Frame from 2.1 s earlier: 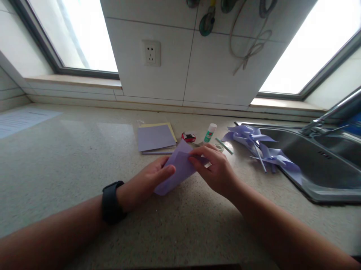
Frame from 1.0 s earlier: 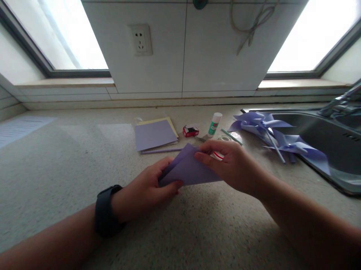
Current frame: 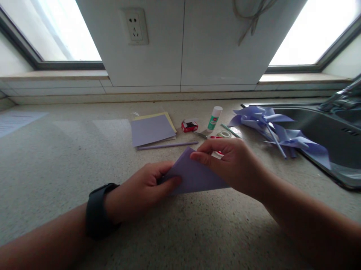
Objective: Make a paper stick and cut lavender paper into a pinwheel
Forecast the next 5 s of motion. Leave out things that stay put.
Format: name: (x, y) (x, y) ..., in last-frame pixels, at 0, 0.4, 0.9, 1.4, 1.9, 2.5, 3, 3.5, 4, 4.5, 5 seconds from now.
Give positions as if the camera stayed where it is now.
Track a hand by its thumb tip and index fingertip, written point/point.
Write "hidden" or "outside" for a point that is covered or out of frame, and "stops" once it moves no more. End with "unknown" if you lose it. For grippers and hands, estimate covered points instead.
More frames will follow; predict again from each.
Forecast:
left hand: (184, 179)/(191, 180) (184, 177)/(186, 185) (184, 177)/(184, 187) (183, 176)/(183, 188) (183, 176)/(185, 186) (183, 176)/(185, 187) (183, 178)/(184, 188) (182, 177)/(187, 188) (182, 176)/(183, 189) stops

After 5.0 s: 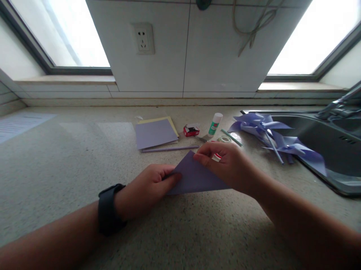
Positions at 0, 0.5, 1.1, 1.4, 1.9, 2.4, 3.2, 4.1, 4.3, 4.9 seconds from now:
lavender paper sheet: (195, 177) (195, 176) (172, 143) (178, 146) (177, 146) (174, 145) (175, 146) (178, 171) stops
left hand: (184, 176)/(183, 189) (184, 177)/(182, 190) (169, 150)/(171, 159) (171, 154)/(176, 161) (171, 155)/(173, 160) (170, 154)/(172, 161) (171, 155)/(172, 160) (172, 158)/(177, 158) (174, 160)/(179, 160) (173, 161)/(178, 164)
right hand: (194, 156)/(196, 161) (195, 156)/(196, 162) (206, 133)/(207, 149) (186, 149)/(188, 160) (204, 137)/(201, 145) (216, 129)/(213, 135) (216, 129)/(213, 136) (206, 138)/(200, 144) (207, 137)/(204, 146) (213, 135)/(212, 146)

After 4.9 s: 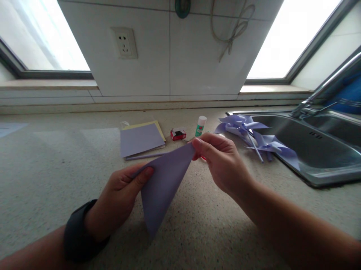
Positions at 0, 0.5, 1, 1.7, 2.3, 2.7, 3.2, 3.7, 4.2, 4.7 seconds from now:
lavender paper sheet: (162, 179) (161, 177) (169, 176) (167, 172) (161, 157) (156, 152) (152, 151) (149, 148) (147, 148) (147, 146)
left hand: (155, 168)/(162, 170) (153, 165)/(160, 166) (158, 166)/(160, 178) (153, 162)/(159, 174) (147, 155)/(156, 162) (143, 152)/(149, 157) (139, 150)/(145, 153) (136, 149)/(141, 151) (134, 147)/(139, 149) (134, 148)/(138, 150)
right hand: (192, 140)/(192, 150) (199, 129)/(193, 142) (188, 138)/(190, 151) (175, 150)/(180, 164) (162, 168)/(165, 179) (162, 175)/(169, 186) (163, 179)/(169, 190) (163, 180)/(170, 189) stops

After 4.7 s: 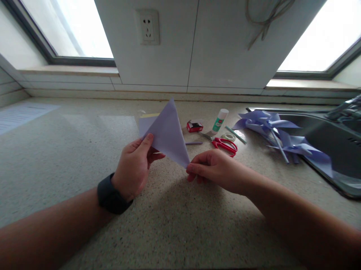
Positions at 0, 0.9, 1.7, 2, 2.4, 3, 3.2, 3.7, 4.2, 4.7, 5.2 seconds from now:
lavender paper sheet: (169, 134) (169, 133) (192, 171) (191, 170) (190, 172) (191, 173) (191, 173) (193, 174) (188, 170) (196, 180) (213, 195)
left hand: (157, 134)/(159, 137) (158, 135)/(161, 138) (182, 182)/(193, 169) (180, 179)/(192, 167) (182, 181)/(193, 168) (184, 187)/(192, 169) (184, 188)/(193, 169) (187, 190)/(195, 169) (197, 221)/(193, 176) (198, 226)/(197, 178) (179, 216)/(156, 174)
right hand: (185, 169)/(187, 180) (191, 161)/(195, 171) (223, 171)/(230, 178) (220, 167)/(226, 168) (201, 176)/(196, 167) (200, 177)/(196, 167) (200, 176)/(196, 166) (203, 175)/(197, 166) (185, 196)/(180, 170) (204, 200)/(205, 165) (227, 227)/(224, 181)

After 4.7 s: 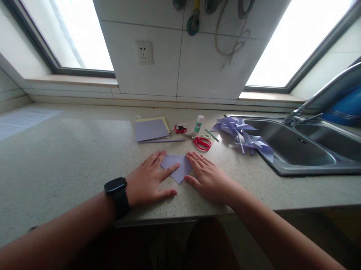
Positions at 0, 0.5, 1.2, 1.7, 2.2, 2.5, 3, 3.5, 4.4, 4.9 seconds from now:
lavender paper sheet: (178, 166) (190, 176) (190, 198) (192, 202) (194, 188) (182, 199) (185, 199) (188, 200) (184, 201) (183, 202)
left hand: (177, 194)/(179, 165) (164, 187)/(149, 163) (146, 224)/(147, 197) (188, 223)/(183, 190) (184, 225)/(183, 187) (181, 231)/(169, 186) (149, 222)/(156, 187) (187, 239)/(176, 189) (171, 212)/(174, 188) (149, 215)/(153, 189)
right hand: (183, 178)/(186, 156) (196, 194)/(199, 167) (201, 227)/(198, 184) (202, 226)/(196, 185) (161, 234)/(169, 181) (182, 221)/(188, 179) (193, 226)/(198, 179) (194, 231)/(198, 181) (179, 230)/(190, 185) (188, 230)/(198, 185)

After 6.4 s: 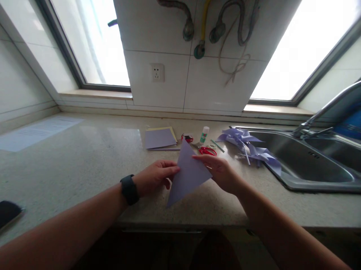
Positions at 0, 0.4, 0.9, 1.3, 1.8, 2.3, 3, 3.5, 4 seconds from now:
lavender paper sheet: (189, 173) (181, 162) (176, 157) (176, 156) (176, 157) (175, 158) (176, 158) (179, 156) (182, 163)
left hand: (182, 168)/(182, 172) (175, 162)/(177, 164) (170, 159)/(173, 159) (169, 157)/(171, 159) (171, 156)/(174, 157) (172, 157)/(174, 158) (175, 165)/(178, 166) (172, 161)/(170, 157) (176, 168)/(176, 170)
right hand: (200, 166)/(193, 155) (204, 155)/(200, 149) (186, 176)/(174, 172) (177, 181)/(172, 184) (177, 185)/(174, 182) (182, 176)/(176, 176) (178, 152)/(176, 152) (179, 151)/(181, 147) (179, 153)/(179, 153)

